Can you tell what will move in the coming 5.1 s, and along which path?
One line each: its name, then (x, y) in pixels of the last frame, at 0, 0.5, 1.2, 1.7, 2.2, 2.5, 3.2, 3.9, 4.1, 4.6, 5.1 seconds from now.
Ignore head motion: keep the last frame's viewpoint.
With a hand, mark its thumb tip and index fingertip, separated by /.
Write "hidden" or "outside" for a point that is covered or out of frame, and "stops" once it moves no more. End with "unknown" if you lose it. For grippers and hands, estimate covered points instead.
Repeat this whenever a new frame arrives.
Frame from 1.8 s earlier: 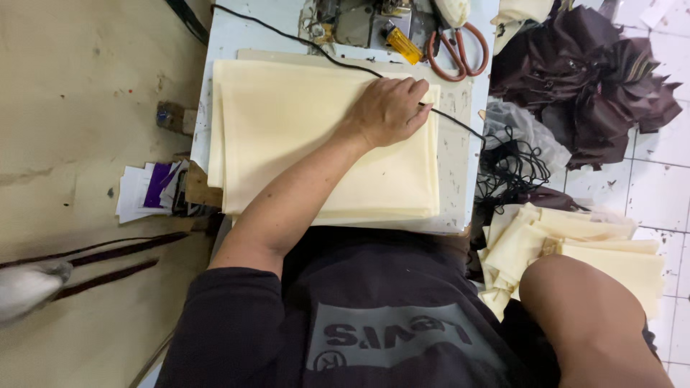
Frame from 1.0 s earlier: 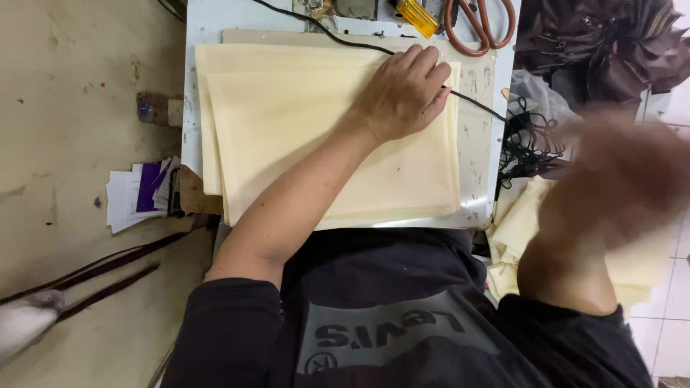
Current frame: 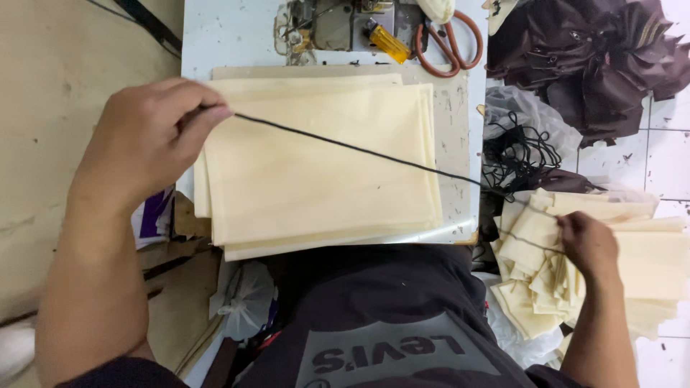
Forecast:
black cord: (361, 149) (389, 215) (374, 212) (359, 219) (358, 219) (358, 220) (356, 226) (358, 224) (361, 219) (371, 216) (357, 210)
yellow lighter: (389, 44) (389, 44) (389, 134) (374, 170) (368, 170) (367, 169) (365, 173) (380, 161) (389, 146) (386, 150) (364, 161)
left hand: (224, 110)/(221, 114) (279, 160)/(272, 160) (311, 161)/(314, 152) (329, 163)/(335, 170) (327, 166)/(334, 178) (325, 171)/(335, 188) (324, 166)/(334, 191) (330, 167)/(336, 186) (328, 172)/(333, 185) (321, 173)/(324, 173) (313, 159)/(322, 168)
right hand: (560, 218)/(563, 227) (409, 60)/(408, 57) (385, 147)/(365, 123) (372, 150)/(372, 176) (366, 148)/(363, 184) (364, 150)/(362, 182) (359, 152)/(361, 185) (342, 169)/(347, 173) (364, 148)/(353, 154) (388, 122)/(364, 154) (349, 135)/(352, 171)

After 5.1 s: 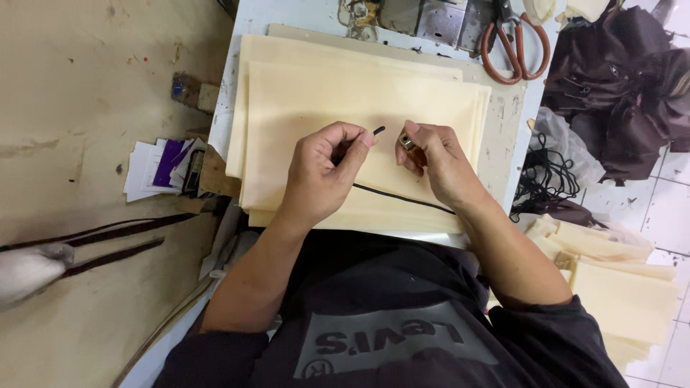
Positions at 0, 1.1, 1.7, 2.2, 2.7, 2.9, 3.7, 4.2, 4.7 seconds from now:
black cord: (401, 197) (419, 203) (425, 204) (427, 226) (430, 229) (432, 227) (517, 262) (443, 218) (502, 255)
yellow lighter: (413, 150) (394, 32) stops
small metal safety pin: hidden hidden (458, 152) (429, 181) (432, 184) (429, 181) (423, 179) (413, 195) (397, 186)
left hand: (367, 136)/(373, 148) (361, 139)/(362, 139) (393, 161)/(399, 153) (415, 194)/(419, 183) (416, 196)/(423, 186) (417, 193)/(427, 185) (426, 197)/(428, 186) (404, 186)/(404, 181) (391, 183)/(397, 180)
right hand: (406, 120)/(397, 158) (475, 11)/(470, 10) (457, 156)/(456, 156) (436, 188)/(435, 184) (439, 190)/(437, 185) (436, 188)/(437, 179) (431, 183)/(429, 177) (410, 199)/(414, 197) (404, 187)/(400, 183)

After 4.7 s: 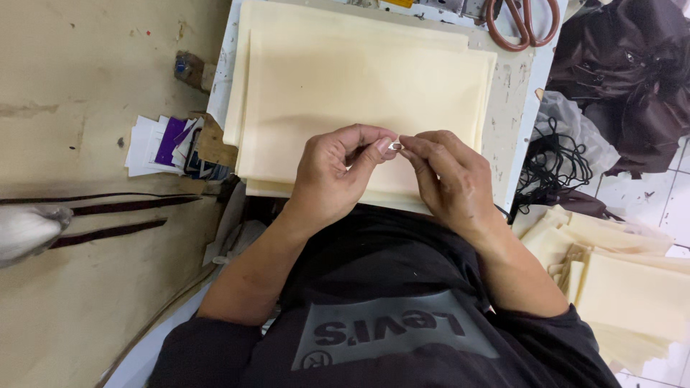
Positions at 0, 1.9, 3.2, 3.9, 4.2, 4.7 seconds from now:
black cord: (505, 213) (552, 201) (546, 194) hidden hidden hidden
small metal safety pin: (395, 145) (473, 128) (462, 142) (512, 131) (531, 127) (562, 120)
cream fabric bag: (361, 113) hidden (232, 116) (286, 80) (326, 53) (429, 88)
cream fabric bag: hidden (413, 97) (413, 97) (435, 70) (571, 56) (549, 55)
right hand: (402, 147)/(398, 142) (485, 130)/(482, 131) (475, 145)/(472, 147) (527, 123)/(524, 119) outside (565, 124)/(566, 130)

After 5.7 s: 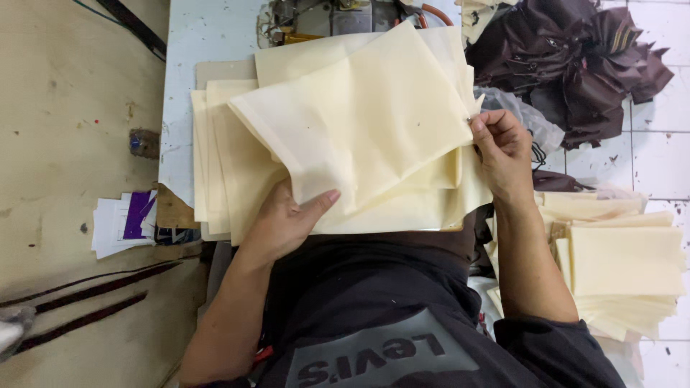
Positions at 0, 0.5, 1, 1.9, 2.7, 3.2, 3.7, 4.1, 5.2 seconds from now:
black cord: hidden hidden hidden (465, 195) hidden hidden (487, 283) stops
small metal safety pin: (470, 121) (455, 87) hidden hidden hidden hidden hidden hidden hidden
cream fabric bag: (354, 124) (256, 117) (222, 144) stops
cream fabric bag: (447, 59) (405, 72) (478, 238) (240, 250) (306, 223) (306, 221) (317, 217) outside (320, 68)
left hand: (348, 193)/(339, 188) (223, 187)/(224, 183) (429, 99)/(530, 89) (275, 137)/(296, 133) (344, 139)/(338, 129) (341, 136)/(342, 131) (346, 130)/(352, 130) outside (364, 108)/(376, 87)
right hand: (478, 117)/(479, 119) (463, 88)/(464, 92) (552, 272)/(534, 278) (339, 146)/(339, 147) (550, 376)/(562, 373) (458, 286)/(472, 301) (367, 132)/(365, 128) outside (400, 105)/(390, 98)

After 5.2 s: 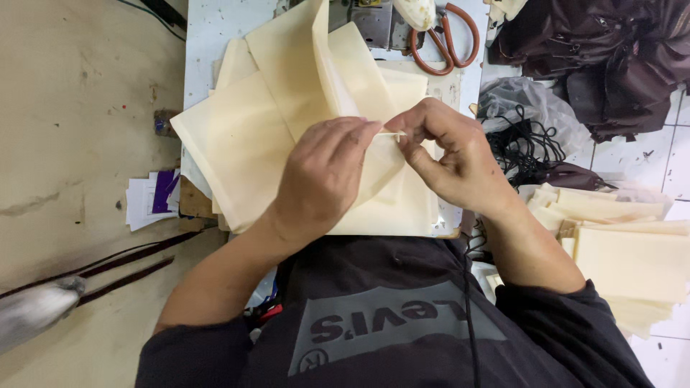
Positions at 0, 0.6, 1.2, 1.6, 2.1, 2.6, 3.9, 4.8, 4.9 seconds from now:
cream fabric bag: (323, 108) (320, 96) (324, 89) (321, 79) (340, 70) (343, 77) (334, 79) (304, 195) (303, 197)
red-handled scissors: (440, 19) (440, 19) (436, 32) (455, 31) (454, 215) (441, 203) (429, 203) (457, 206) (461, 207)
left hand: (365, 138)/(378, 120) (373, 131)/(373, 134) (364, 113)/(370, 113) (372, 104)/(370, 116) (399, 110)/(402, 114) (395, 118)/(401, 119) (394, 110)/(402, 110) (364, 149)/(347, 168) (365, 154)/(353, 170)
right hand: (401, 134)/(392, 128) (390, 130)/(388, 127) (436, 41)/(444, 21) (458, 51)/(463, 26) (495, 232)/(427, 229) (491, 223)/(415, 225) (445, 236)/(407, 211) (496, 223)/(443, 225) (500, 224)/(447, 225)

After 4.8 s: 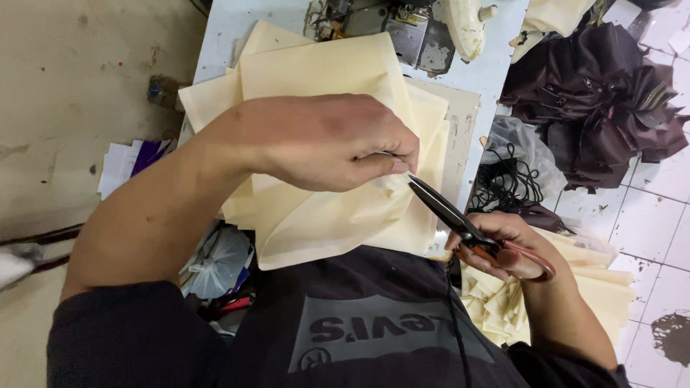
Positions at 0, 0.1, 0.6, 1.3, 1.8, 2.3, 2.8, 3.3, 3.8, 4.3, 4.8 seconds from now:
cream fabric bag: (329, 199) (326, 201) (305, 200) (298, 213) (300, 205) (349, 160) (352, 166) (346, 167) (340, 167) (339, 167) (383, 165)
red-handled scissors: (472, 235) (475, 236) (489, 231) (487, 227) (501, 231) (501, 221) (493, 211) (495, 205) (491, 209) (486, 208) (522, 184)
left hand: (400, 165)/(377, 179) (401, 169)/(382, 182) (353, 167)/(366, 162) (364, 182)/(363, 193) (350, 160)/(354, 165) (412, 150)/(389, 166) (413, 158)/(399, 175) (416, 164)/(379, 179) (407, 172)/(372, 180) (407, 171)/(368, 179) (453, 161)/(429, 172)
right hand: (512, 259)/(448, 249) (514, 260)/(450, 250) (517, 256)/(469, 249) (526, 258)/(474, 237) (526, 286)/(475, 234) (498, 258)/(499, 203) (470, 236)/(501, 189) (475, 225)/(501, 184) (496, 236)/(491, 186) (470, 221)/(490, 184) (450, 210)/(495, 173)

